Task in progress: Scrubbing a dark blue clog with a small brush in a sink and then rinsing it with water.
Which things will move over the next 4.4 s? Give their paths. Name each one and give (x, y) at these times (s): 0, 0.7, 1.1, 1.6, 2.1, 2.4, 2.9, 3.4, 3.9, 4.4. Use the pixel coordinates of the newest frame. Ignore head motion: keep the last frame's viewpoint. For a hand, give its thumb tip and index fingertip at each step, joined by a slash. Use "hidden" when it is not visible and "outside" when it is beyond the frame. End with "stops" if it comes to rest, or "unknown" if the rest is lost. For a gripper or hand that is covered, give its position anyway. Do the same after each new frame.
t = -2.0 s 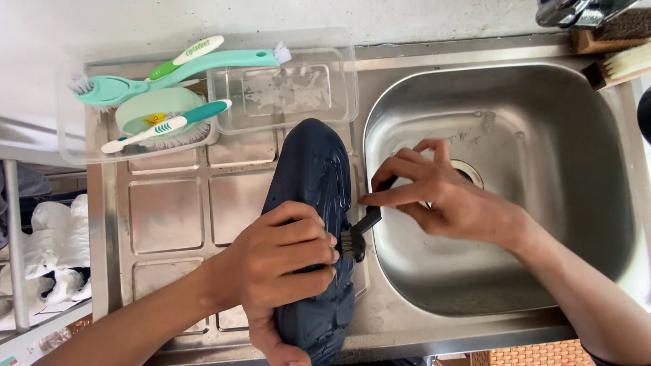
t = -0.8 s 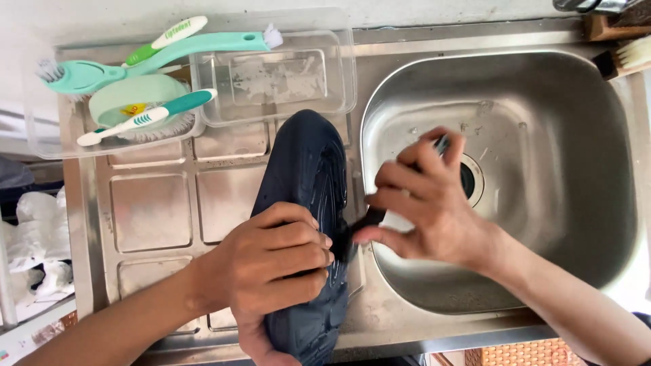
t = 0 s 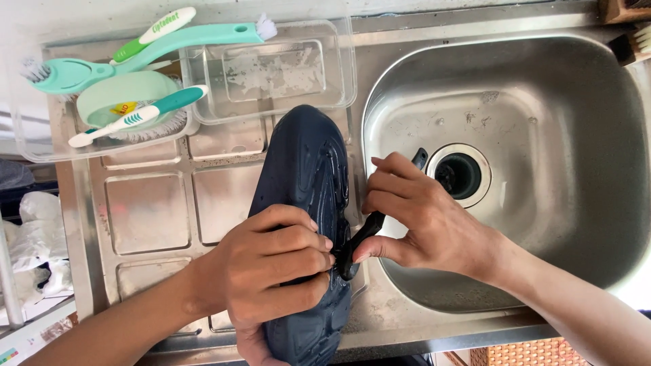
dark blue clog: (303, 234) (303, 233) (306, 234) (305, 246) (299, 247) (302, 241) (306, 241) (308, 242) (307, 245) (312, 254)
small black brush: (379, 212) (396, 211) (404, 189) (411, 196) (395, 220) (390, 198) (398, 195) (395, 206) (389, 226) (403, 216)
left hand: (297, 360)/(319, 286) (300, 353)/(322, 287) (319, 312)/(313, 285) (312, 357)/(302, 297) (310, 365)/(296, 298) (301, 361)/(302, 292) (308, 325)/(307, 292) (315, 324)/(309, 291) (330, 295)/(309, 294) (330, 315)/(309, 309)
right hand: (356, 262)/(376, 222) (347, 289)/(373, 222) (349, 270)/(380, 215) (344, 263)/(386, 208) (353, 275)/(388, 218) (351, 271)/(373, 207) (351, 274)/(385, 214) (349, 263)/(380, 205) (350, 289)/(379, 228) (355, 273)/(394, 216)

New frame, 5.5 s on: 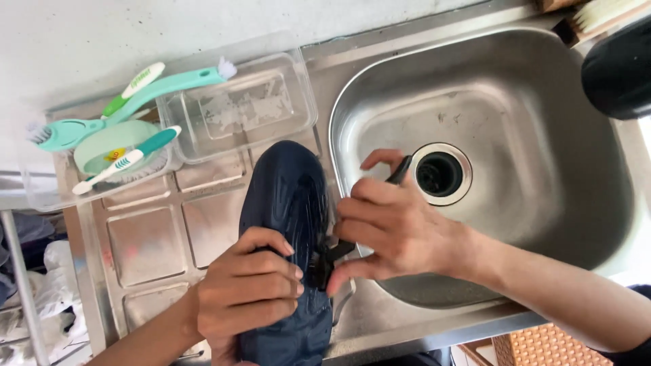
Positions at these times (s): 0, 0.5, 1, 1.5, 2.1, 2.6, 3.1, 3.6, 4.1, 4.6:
small black brush: (361, 226) (374, 190) (371, 201) (388, 194) (384, 182) (393, 194) (388, 204) (399, 193) (388, 196) (383, 194)
left hand: (256, 365)/(294, 310) (267, 363)/(297, 311) (265, 363)/(296, 308) (265, 360)/(296, 308) (266, 358)/(294, 307) (273, 357)/(295, 308) (273, 353)/(297, 306) stops
right hand: (325, 278)/(355, 223) (326, 273)/(358, 225) (319, 252)/(359, 207) (324, 241)/(369, 207) (327, 228)/(353, 195) (325, 224)/(362, 210) (331, 230)/(351, 206) (338, 215)/(354, 202) (333, 227)/(352, 209) (337, 212)/(347, 207)

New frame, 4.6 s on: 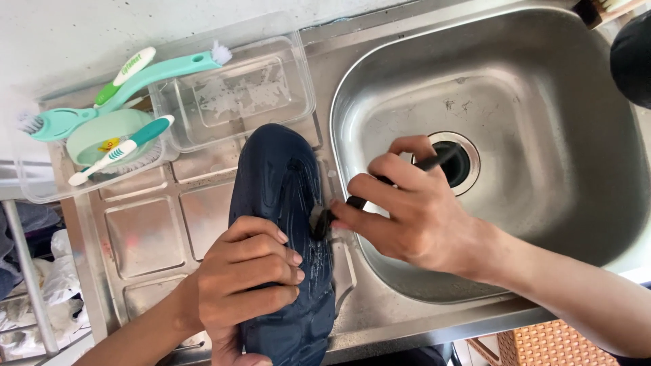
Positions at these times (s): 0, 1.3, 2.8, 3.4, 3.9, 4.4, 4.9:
dark blue clog: (282, 248) (286, 245) (283, 249) (281, 250) (282, 249) (293, 256) (289, 254)
small black brush: (380, 189) (387, 183) (375, 190) (370, 194) (377, 193) (373, 213) (389, 174)
left hand: (268, 358)/(291, 302) (269, 358)/(293, 302) (269, 357)/(293, 303) (264, 358)/(292, 302) (269, 358)/(292, 302) (255, 351)/(292, 321) (247, 343)/(285, 311)
right hand: (332, 209)/(342, 203) (333, 208)/(345, 203) (322, 233)/(339, 214) (323, 239)/(335, 219) (328, 230)/(342, 216) (337, 260)/(342, 240) (340, 231)/(347, 207)

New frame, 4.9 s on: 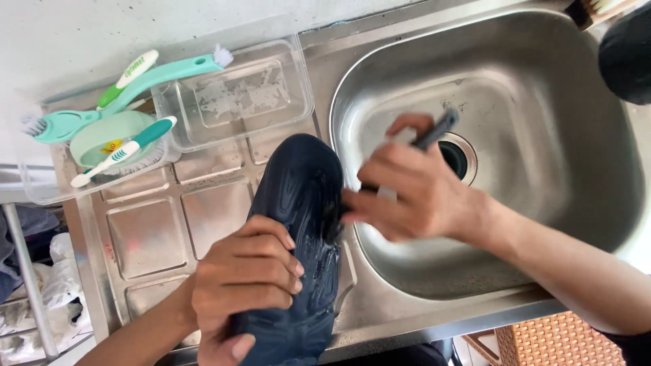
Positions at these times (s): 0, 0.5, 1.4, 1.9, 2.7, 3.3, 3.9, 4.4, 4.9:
dark blue clog: (292, 253) (290, 282) (290, 256) (290, 251) (291, 254) (286, 254) (281, 261) (277, 263) (284, 267)
small black brush: (388, 175) (363, 246) (378, 197) (377, 182) (375, 174) (360, 190) (365, 211) (356, 207) (357, 206)
left hand: (253, 339)/(288, 310) (256, 351)/(285, 312) (248, 327)/(269, 307) (260, 317)/(265, 308) (253, 324)/(273, 308) (262, 309)/(271, 303) (255, 322)/(267, 310) (255, 320)/(267, 308) (263, 322)/(276, 311)
right hand: (341, 230)/(347, 207) (331, 279)/(336, 255) (352, 215)/(357, 203) (351, 217)/(355, 199) (337, 227)/(349, 198) (330, 260)/(337, 211) (336, 245)/(357, 234) (339, 257)/(348, 242) (333, 261)/(342, 239)

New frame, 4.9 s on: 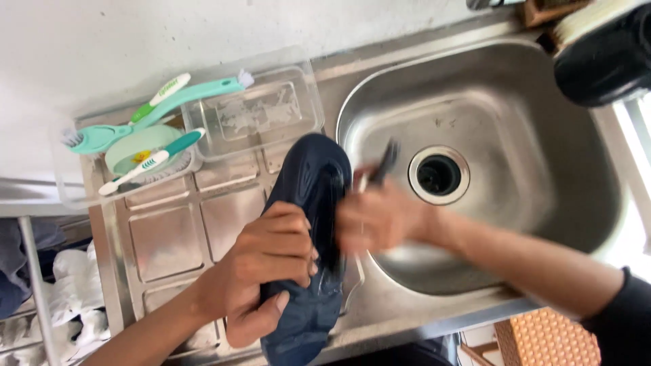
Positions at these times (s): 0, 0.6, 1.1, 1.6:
small black brush: (363, 205) (375, 196) (383, 188) (375, 217)
right hand: (343, 256)/(349, 237) (337, 243)/(359, 206) (350, 203)/(376, 214) (348, 216)/(368, 221)

